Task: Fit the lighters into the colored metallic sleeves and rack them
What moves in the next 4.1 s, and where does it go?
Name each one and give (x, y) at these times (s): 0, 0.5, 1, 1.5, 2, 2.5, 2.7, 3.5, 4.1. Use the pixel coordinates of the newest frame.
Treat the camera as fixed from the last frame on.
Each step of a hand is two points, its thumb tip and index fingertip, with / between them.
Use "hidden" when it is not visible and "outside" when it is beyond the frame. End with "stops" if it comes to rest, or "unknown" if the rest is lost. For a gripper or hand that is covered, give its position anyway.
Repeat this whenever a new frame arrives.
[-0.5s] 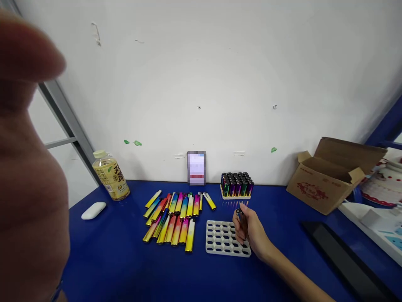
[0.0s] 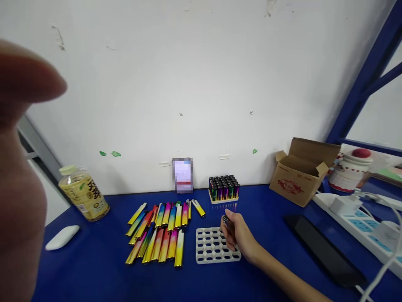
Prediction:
white plastic lighter rack: (217, 245) (217, 245) (216, 246) (216, 243) (216, 246) (216, 246) (216, 246) (216, 246) (212, 239)
silver-gold lighter: (228, 223) (232, 222) (234, 222) (230, 220) (207, 216) (199, 222) (197, 227) (194, 224) (194, 224)
silver-gold lighter: (199, 207) (199, 207) (199, 207) (199, 207) (199, 207) (199, 207) (199, 207) (201, 208) (223, 214)
right hand: (223, 207)/(225, 235) (228, 206)/(231, 231) (230, 210)/(234, 233) (229, 207)/(230, 231) (209, 209)/(205, 209) (202, 215)/(202, 214) (201, 227)/(196, 226) (200, 212)/(206, 208) (221, 198)/(222, 222)

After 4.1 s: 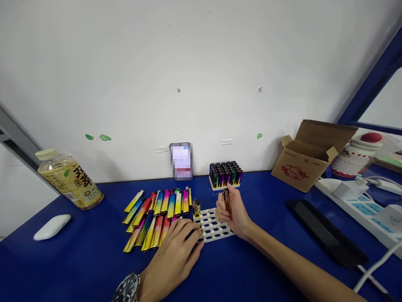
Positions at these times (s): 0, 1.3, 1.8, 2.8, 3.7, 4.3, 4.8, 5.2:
silver-gold lighter: (226, 200) (202, 211) (200, 213) stops
silver-gold lighter: hidden (182, 231) (184, 233) (227, 206) (225, 206) (215, 206) (208, 207) (206, 209)
left hand: (201, 242)/(205, 238) (185, 223)/(185, 227) (184, 230)/(181, 242) (189, 229)/(191, 225) (185, 221)/(183, 225) (182, 224)/(185, 219) (180, 225)/(181, 218) (181, 221)/(183, 211)
right hand: (224, 184)/(225, 207) (206, 206)/(200, 208) (202, 212)/(204, 223) (228, 198)/(224, 201) (223, 197)/(226, 214) (216, 195)/(213, 196) (209, 201)/(203, 201) (212, 202)/(201, 196)

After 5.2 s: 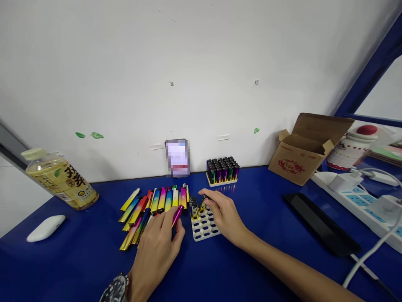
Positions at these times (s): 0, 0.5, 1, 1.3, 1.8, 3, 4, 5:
magenta-gold lighter: (177, 216) (185, 222) (189, 229) (215, 211) (222, 202) (207, 206) (203, 207) (203, 207)
red-gold lighter: hidden hidden (160, 227) (160, 227) (160, 227) hidden (190, 226) (219, 203)
left hand: (177, 219)/(179, 208) (187, 227)/(189, 211) (190, 237)/(191, 219) (194, 237)/(196, 232) (195, 239)/(201, 243) (173, 217)/(169, 220) (185, 232)/(188, 222) (199, 242)/(205, 239)
right hand: (208, 198)/(197, 193) (206, 201)/(193, 190) (195, 226)/(191, 216) (222, 206)/(215, 201) (220, 186)/(221, 209) (210, 198)/(202, 204) (197, 231)/(198, 225) (216, 201)/(225, 211)

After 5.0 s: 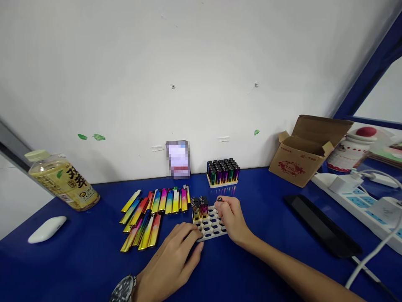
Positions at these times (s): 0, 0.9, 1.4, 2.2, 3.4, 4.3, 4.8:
red-gold lighter: (220, 204) (220, 205) (214, 204) (202, 217) (198, 216) stops
red-gold lighter: (155, 230) (155, 230) (155, 230) hidden (196, 232) (225, 201) (219, 201)
blue-gold lighter: (169, 201) (169, 201) (169, 201) (176, 205) (170, 218) (170, 218) (173, 216)
left hand: (200, 243)/(205, 241) (200, 244)/(206, 241) (198, 241)/(207, 240) (174, 224)/(178, 219) (195, 240)/(190, 235) (200, 249)/(208, 239) (182, 221)/(181, 220)
right hand: (216, 202)/(226, 213) (218, 205)/(225, 215) (209, 203)/(217, 206) (201, 221)/(196, 219) (200, 239)/(197, 238) (224, 188)/(225, 209) (220, 188)/(216, 203)

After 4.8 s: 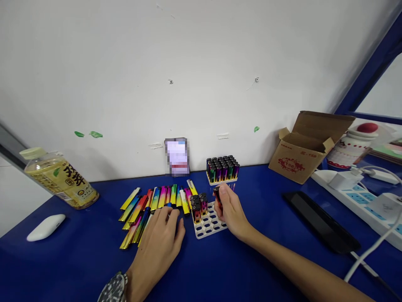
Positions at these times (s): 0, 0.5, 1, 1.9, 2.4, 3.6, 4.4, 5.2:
red-gold lighter: (219, 198) (205, 211) stops
blue-gold lighter: (172, 213) (175, 211) (178, 209) (231, 198) (227, 198) (204, 218) (200, 217) (198, 220)
silver-gold lighter: (185, 202) (185, 202) (185, 202) (185, 202) (185, 202) (184, 217) (181, 224) (224, 209)
left hand: (181, 218)/(181, 218) (170, 219)/(174, 210) (174, 217)/(179, 205) (198, 245)/(205, 244) (203, 249)/(210, 246) (184, 222)/(184, 218) (181, 226)/(177, 238) (192, 237)/(194, 236)
right hand: (220, 185)/(215, 200) (205, 210)/(201, 211) (214, 204)/(212, 215) (229, 197)/(224, 195) (225, 188)/(224, 204) (208, 221)/(199, 216) (200, 223)/(196, 217) (225, 208)/(225, 210)

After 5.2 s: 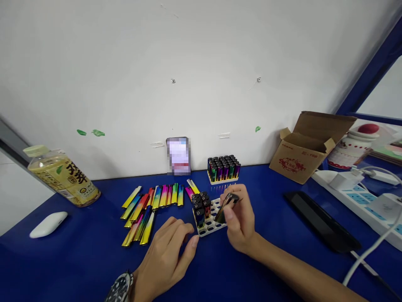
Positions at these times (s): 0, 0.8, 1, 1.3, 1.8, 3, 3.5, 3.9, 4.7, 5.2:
silver-gold lighter: (226, 207) (232, 195) (231, 196) (228, 196) (215, 198) (209, 213) stops
gold metallic lighter: (148, 228) (148, 228) (148, 228) hidden hidden (179, 216) (193, 231) (232, 187) (230, 195) (221, 199)
left hand: (193, 235)/(196, 234) (185, 217)/(185, 218) (186, 217)/(185, 220) (177, 212)/(174, 217) (174, 216)/(173, 216) (181, 215)/(184, 201) (181, 234)/(193, 226) (185, 222)/(190, 216) (189, 222)/(192, 221) (173, 214)/(170, 213)
right hand: (226, 207)/(227, 208) (230, 181)/(232, 204) (227, 184)/(230, 205) (225, 189)/(228, 205) (214, 197)/(213, 202) (215, 217)/(214, 217) (195, 238)/(198, 234) (228, 189)/(228, 195) (226, 185)/(230, 205) (221, 200)/(215, 201)

